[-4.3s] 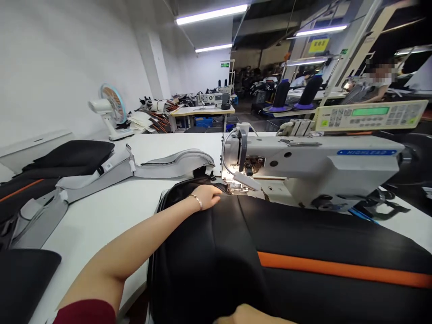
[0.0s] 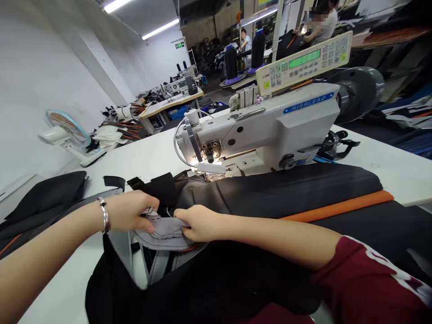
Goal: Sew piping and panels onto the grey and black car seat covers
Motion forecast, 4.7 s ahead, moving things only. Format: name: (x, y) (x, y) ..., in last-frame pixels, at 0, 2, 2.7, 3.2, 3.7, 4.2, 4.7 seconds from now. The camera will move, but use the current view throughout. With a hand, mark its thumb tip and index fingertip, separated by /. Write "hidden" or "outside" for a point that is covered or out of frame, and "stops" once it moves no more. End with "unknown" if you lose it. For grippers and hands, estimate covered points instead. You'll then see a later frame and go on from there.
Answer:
black and grey car seat cover with orange stripe: (236, 252) (235, 235) (236, 229) (230, 245) (231, 244) (231, 240) (230, 240)
left hand: (155, 224)/(147, 220) (199, 177)/(192, 175) (203, 179)/(203, 177) (194, 191)/(192, 192) (195, 190)/(193, 190) (191, 191)/(194, 194) (187, 193)/(196, 197)
right hand: (182, 233)/(179, 227) (208, 196)/(200, 191) (216, 189)/(203, 188) (200, 206)/(195, 203) (205, 211)/(193, 199) (205, 213)/(195, 200) (207, 207)/(195, 194)

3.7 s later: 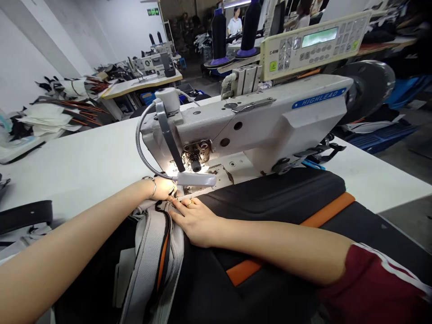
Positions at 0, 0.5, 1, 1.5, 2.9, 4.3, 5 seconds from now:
black and grey car seat cover with orange stripe: (219, 270) (220, 268) (218, 266) (227, 251) (227, 239) (225, 256) (223, 256)
left hand: (172, 199)/(170, 198) (167, 204)/(172, 208) (161, 206)/(174, 208) (176, 192)/(185, 195) (176, 192)/(187, 192) (179, 195)/(178, 190) (180, 188)/(179, 190)
right hand: (186, 229)/(171, 213) (186, 231)/(173, 214) (189, 223)/(173, 205) (196, 201)/(184, 193) (197, 207)/(187, 193) (195, 197)/(190, 187) (196, 191)/(190, 189)

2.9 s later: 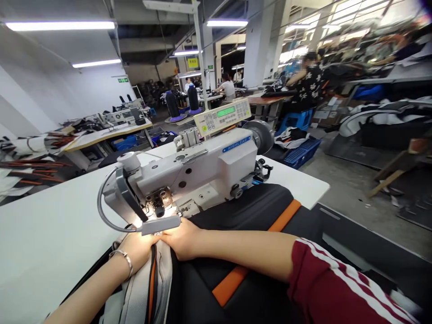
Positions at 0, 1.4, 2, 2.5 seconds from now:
black and grey car seat cover with orange stripe: (209, 283) (209, 307) stops
left hand: (149, 243)/(163, 239) (152, 246)/(152, 240) (153, 237)/(154, 239) unknown
right hand: (174, 254)/(161, 240) (169, 242)/(164, 232) (170, 236)/(164, 235) (169, 235)/(169, 238)

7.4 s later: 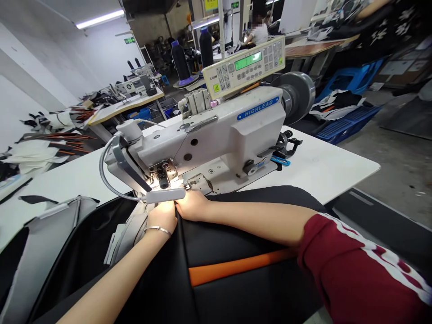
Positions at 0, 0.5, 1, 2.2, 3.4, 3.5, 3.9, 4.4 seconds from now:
black and grey car seat cover with orange stripe: (188, 274) (177, 279) (157, 289) (114, 314) (120, 281) (123, 283) (123, 292) (139, 301)
left hand: (169, 210)/(172, 205) (166, 212)/(170, 205) (169, 214)/(171, 211) (127, 217)/(137, 213) (160, 224)/(169, 218) (163, 224)/(173, 218) (162, 225)/(174, 215) (168, 225)/(174, 217)
right hand: (175, 204)/(175, 203) (204, 236)/(193, 205) (195, 251)/(185, 232) outside (178, 231)/(172, 229) (185, 225)/(183, 228) (183, 259)/(181, 254) (205, 239)/(196, 247)

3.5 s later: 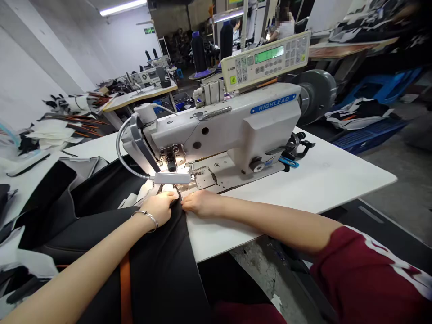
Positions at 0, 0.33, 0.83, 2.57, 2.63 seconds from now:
black and grey car seat cover with orange stripe: (127, 252) (127, 258) (140, 269) (183, 259) (187, 254)
left hand: (167, 207)/(176, 203) (165, 208)/(178, 201) (171, 209)/(177, 202) (173, 210)/(176, 199) (175, 211)/(178, 200)
right hand: (187, 210)/(185, 214) (183, 238)/(182, 235) (205, 225)/(195, 231) unknown

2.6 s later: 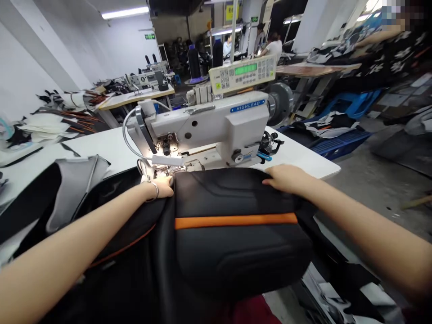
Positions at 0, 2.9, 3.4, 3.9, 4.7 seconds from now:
grey sewing machine handwheel: (280, 103) hidden hidden (291, 97) (281, 103)

